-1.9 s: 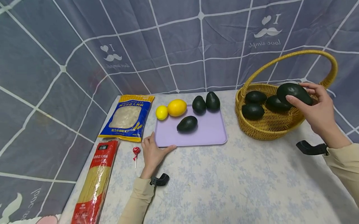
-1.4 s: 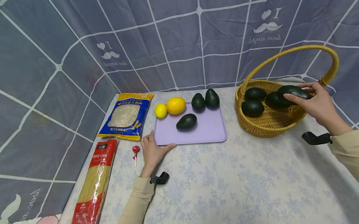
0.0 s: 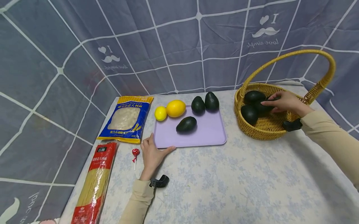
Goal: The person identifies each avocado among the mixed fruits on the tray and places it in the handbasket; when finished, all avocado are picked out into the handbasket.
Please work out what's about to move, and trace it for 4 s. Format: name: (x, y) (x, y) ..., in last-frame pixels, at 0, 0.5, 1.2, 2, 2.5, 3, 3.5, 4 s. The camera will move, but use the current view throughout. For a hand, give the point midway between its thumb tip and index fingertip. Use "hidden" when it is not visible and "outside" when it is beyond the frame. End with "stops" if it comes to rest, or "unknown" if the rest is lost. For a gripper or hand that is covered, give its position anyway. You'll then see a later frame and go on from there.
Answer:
right hand: (264, 102) (267, 105) (268, 110) (256, 117) (213, 127) (187, 124) (181, 126) (182, 128)

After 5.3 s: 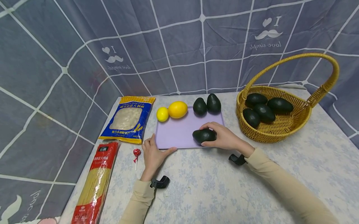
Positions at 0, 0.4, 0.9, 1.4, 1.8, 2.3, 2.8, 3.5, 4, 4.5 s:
dark green avocado: (205, 136) (211, 132) (229, 119) (256, 112) (276, 108) (289, 104) (291, 107) (288, 114) (285, 115) (284, 115)
right hand: (199, 138) (207, 133) (228, 120) (258, 111) (280, 106) (288, 101) (288, 103) (283, 108) (280, 109) (280, 108)

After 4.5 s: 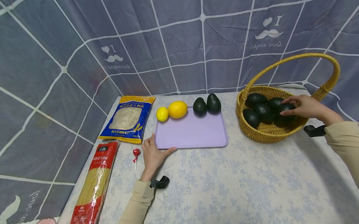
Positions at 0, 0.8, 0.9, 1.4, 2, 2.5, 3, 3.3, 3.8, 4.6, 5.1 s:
right hand: (280, 108) (281, 107) (281, 106) (280, 108) (279, 110) (261, 116) (225, 119) (212, 110) (209, 100) (208, 102) (207, 109)

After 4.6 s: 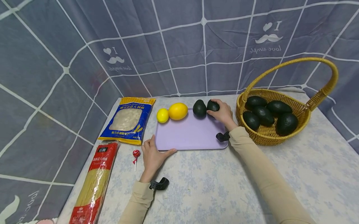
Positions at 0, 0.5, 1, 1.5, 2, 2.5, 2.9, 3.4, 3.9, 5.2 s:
dark green avocado: (213, 107) (213, 112) (214, 117) (212, 124) (215, 129) (227, 127) (242, 122) (265, 116) (274, 117) (272, 125)
right hand: (208, 105) (207, 111) (208, 117) (207, 124) (210, 130) (223, 129) (242, 123) (269, 113) (275, 111) (266, 118)

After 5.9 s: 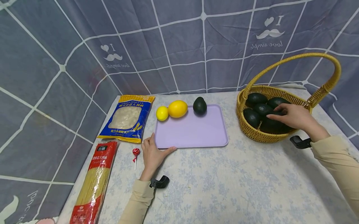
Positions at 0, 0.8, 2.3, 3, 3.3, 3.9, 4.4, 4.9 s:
dark green avocado: (200, 106) (200, 106) (200, 106) (200, 107) (200, 106) (199, 109) (202, 115) (206, 119)
right hand: (270, 114) (274, 115) (218, 109) (199, 102) (195, 102) (193, 107) (195, 115) (198, 118)

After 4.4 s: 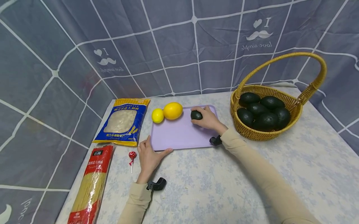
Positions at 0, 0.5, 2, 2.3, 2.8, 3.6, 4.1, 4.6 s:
dark green avocado: (197, 116) (200, 119) (238, 105) (253, 100) (273, 93) (263, 87) (256, 90) (251, 96)
right hand: (190, 116) (193, 119) (235, 103) (251, 97) (272, 89) (265, 84) (257, 84) (253, 89)

